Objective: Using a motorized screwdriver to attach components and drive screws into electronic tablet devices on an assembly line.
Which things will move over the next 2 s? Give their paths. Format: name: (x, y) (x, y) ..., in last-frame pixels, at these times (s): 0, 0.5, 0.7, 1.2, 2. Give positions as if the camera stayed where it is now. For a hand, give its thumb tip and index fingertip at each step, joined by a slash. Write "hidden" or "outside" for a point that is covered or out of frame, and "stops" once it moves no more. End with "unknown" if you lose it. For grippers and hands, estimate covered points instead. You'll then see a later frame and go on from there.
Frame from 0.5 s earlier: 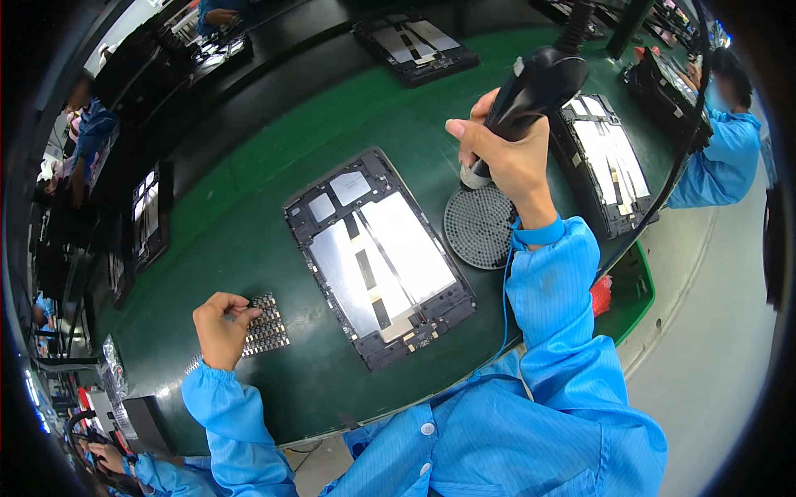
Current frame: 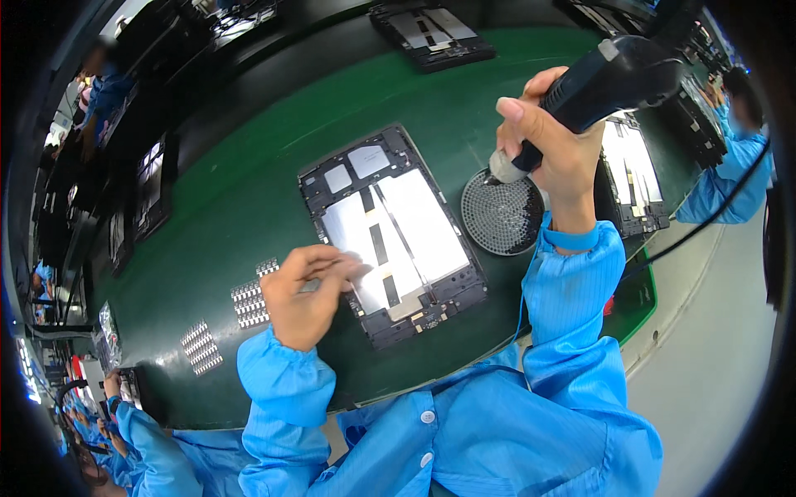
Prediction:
black electric screwdriver: (587, 97) (573, 101) (570, 98) (587, 92) (335, 117)
left hand: (347, 264)/(338, 255) (306, 258)/(300, 251) (296, 259)/(290, 254) (334, 272)/(331, 263) (307, 263)/(308, 254)
right hand: (506, 103)/(527, 93) (507, 109)/(523, 106) (503, 107)/(519, 107) (510, 97)/(532, 88) (287, 185)/(298, 155)

